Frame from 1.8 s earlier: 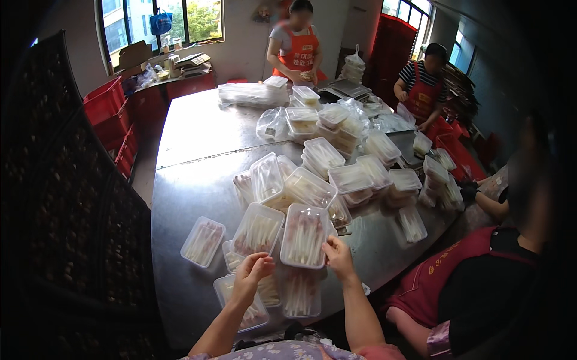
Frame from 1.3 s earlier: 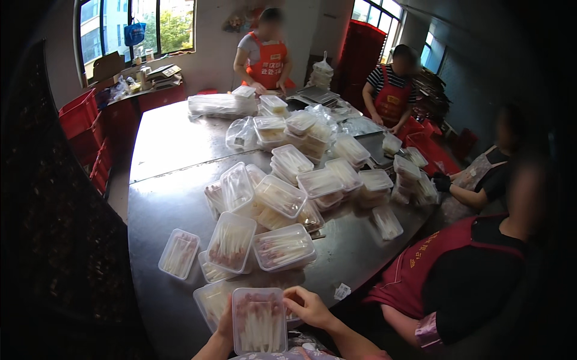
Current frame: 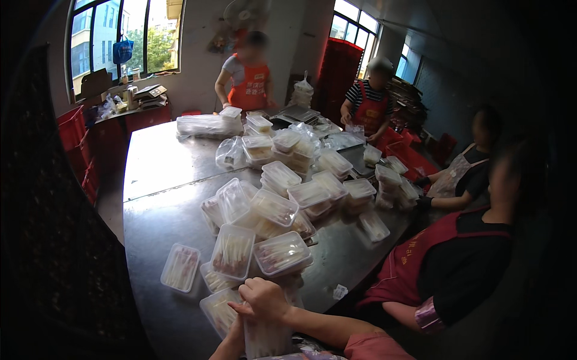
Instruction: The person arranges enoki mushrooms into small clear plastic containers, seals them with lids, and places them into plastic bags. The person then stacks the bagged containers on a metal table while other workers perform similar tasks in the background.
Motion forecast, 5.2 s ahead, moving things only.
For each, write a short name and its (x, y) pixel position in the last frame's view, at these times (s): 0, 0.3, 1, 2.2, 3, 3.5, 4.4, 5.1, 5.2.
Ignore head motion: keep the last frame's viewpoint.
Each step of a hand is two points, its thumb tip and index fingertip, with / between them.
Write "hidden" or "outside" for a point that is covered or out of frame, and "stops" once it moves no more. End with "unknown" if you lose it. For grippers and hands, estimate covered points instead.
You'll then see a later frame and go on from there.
clear plastic container: (266, 335) (264, 335) (261, 338) (217, 317) (193, 329) (223, 325) (301, 327) (342, 303) (343, 302)
clear plastic lid: (266, 333) (265, 333) (261, 336) (247, 353) (235, 314) (238, 307) stops
bunch of white pink-tipped mushroom stalks: (266, 337) (264, 337) (261, 340) (217, 317) (194, 330) (221, 325) (302, 327) (341, 303) (342, 302)
left hand: (240, 304)/(263, 306) (238, 303)/(259, 306) (228, 302)/(249, 308) (178, 303)/(207, 305) (158, 319)/(181, 306) (183, 307)/(212, 298) (282, 323)/(277, 308) (331, 297)/(319, 289) (333, 296)/(320, 288)
right hand: (230, 304)/(247, 296) (229, 302)/(245, 297) (222, 305)/(239, 298) (273, 357)/(264, 356) (249, 338)/(242, 323) (239, 320)/(230, 319) (314, 334)/(309, 327) unknown

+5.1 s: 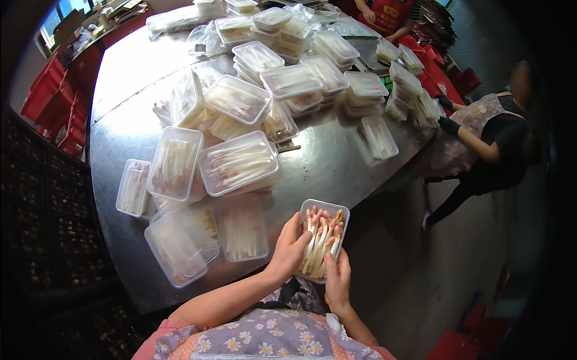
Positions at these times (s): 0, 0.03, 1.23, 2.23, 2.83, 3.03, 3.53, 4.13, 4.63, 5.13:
clear plastic container: (322, 241) (323, 240) (313, 225) (325, 214) (325, 215) (333, 215) (346, 212) (315, 196) (311, 198) (308, 192)
bunch of white pink-tipped mushroom stalks: (321, 241) (322, 240) (300, 225) (281, 211) (283, 212) (284, 213) (288, 216) (256, 219) (244, 219) (236, 223)
left hand: (308, 232)/(297, 215) (310, 231)/(298, 214) (288, 199)/(315, 196) (263, 198)/(282, 184) (263, 196)/(292, 176) (262, 197)/(298, 181) (269, 200)/(297, 184) (231, 206)/(268, 186) (217, 207)/(254, 188) (224, 213)/(235, 198)

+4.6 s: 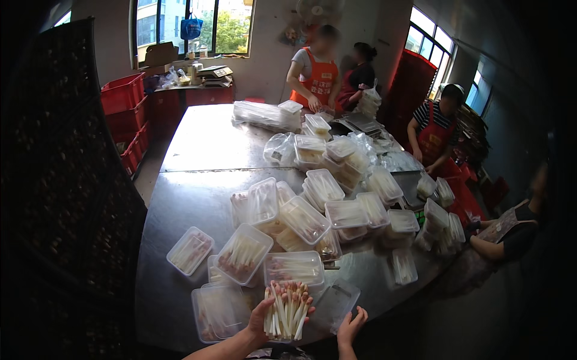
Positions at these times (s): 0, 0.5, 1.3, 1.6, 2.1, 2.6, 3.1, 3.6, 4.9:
bunch of white pink-tipped mushroom stalks: (288, 310) (279, 311) (270, 311) (270, 311) (264, 317) (263, 325) (269, 325) (272, 327) (274, 328)
left hand: (273, 297)/(301, 291) (270, 301)/(280, 293) (266, 309)/(278, 294) (264, 308)/(278, 296) (259, 321)/(275, 308) (261, 330)/(285, 311) (271, 329)/(289, 311) (275, 329)/(289, 311) (282, 334)/(290, 312)
right hand: (349, 313)/(355, 307) (287, 321)/(293, 299) (271, 324)/(280, 300) (275, 325)/(284, 300) (302, 298)/(295, 287) (280, 303)/(276, 297) (287, 299)/(281, 299) (292, 298)/(283, 304) (282, 305)/(285, 305)

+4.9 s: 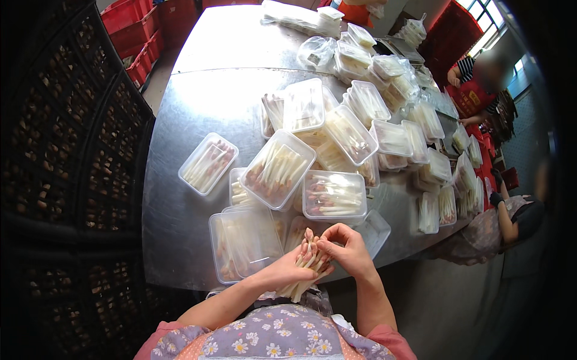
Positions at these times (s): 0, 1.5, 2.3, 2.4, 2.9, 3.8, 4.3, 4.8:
left hand: (316, 275)/(323, 246) (315, 276)/(326, 250) (315, 274)/(324, 249) (313, 273)/(323, 249) (311, 271)/(324, 247) (310, 272)/(321, 253) (311, 267)/(321, 248) (311, 265)/(318, 247)
right hand: (320, 239)/(321, 238) (323, 240)/(320, 227) (316, 246)/(319, 239) (314, 242)/(316, 237) (314, 247)/(313, 240) (310, 232)/(311, 233) (317, 233)/(316, 224) (326, 225)/(324, 221)

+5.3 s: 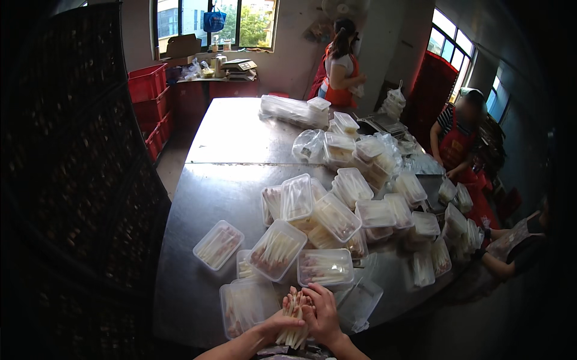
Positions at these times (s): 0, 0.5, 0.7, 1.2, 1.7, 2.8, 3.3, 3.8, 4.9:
clear plastic container: (361, 301) (361, 301) (361, 301) (361, 301) (361, 301) (361, 301) (361, 301) (361, 301) (349, 324)
bunch of white pink-tipped mushroom stalks: (296, 319) (290, 309) (288, 308) (290, 309) (294, 312) (293, 313) (296, 316) (297, 315) (321, 316)
left hand: (302, 321)/(310, 308) (287, 310)/(303, 292) (285, 311)/(303, 292) (286, 307)/(304, 292) (290, 308)/(309, 296) (290, 314)/(308, 298) (296, 322)/(310, 297) (298, 321)/(309, 300) (328, 320)/(333, 303)
right hand: (302, 306)/(307, 289) (330, 292)/(328, 278) (332, 293)/(328, 284) (311, 301)/(311, 298) (314, 297)/(313, 300) (320, 300)/(316, 301) (319, 302)/(323, 292) (356, 300)/(360, 295) (353, 329)/(356, 319)

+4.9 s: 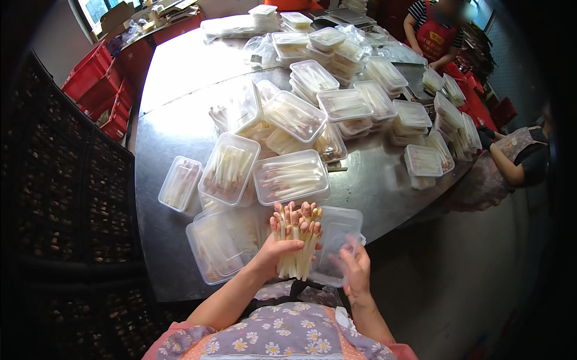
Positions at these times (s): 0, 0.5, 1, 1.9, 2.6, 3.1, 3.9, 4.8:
clear plastic container: (335, 246) (324, 244) (319, 241) (312, 257) (281, 269) (266, 270) (254, 265) (262, 268)
bunch of white pink-tipped mushroom stalks: (296, 240) (317, 236) (318, 234) (313, 248) (296, 258) (290, 256) (287, 251) (290, 257)
left hand: (302, 245)/(310, 221) (323, 249)/(312, 217) (331, 244)/(309, 205) (299, 263)/(286, 229) (291, 264)/(281, 239) (288, 265)/(276, 238) (284, 262)/(277, 232) (281, 252)/(283, 234)
right hand: (343, 250)/(347, 236) (329, 252)/(336, 239) (335, 249)/(330, 232) (334, 247)/(324, 227) (312, 262)/(328, 248) (304, 267)/(316, 268) (300, 262)/(313, 252) (298, 259)/(292, 249)

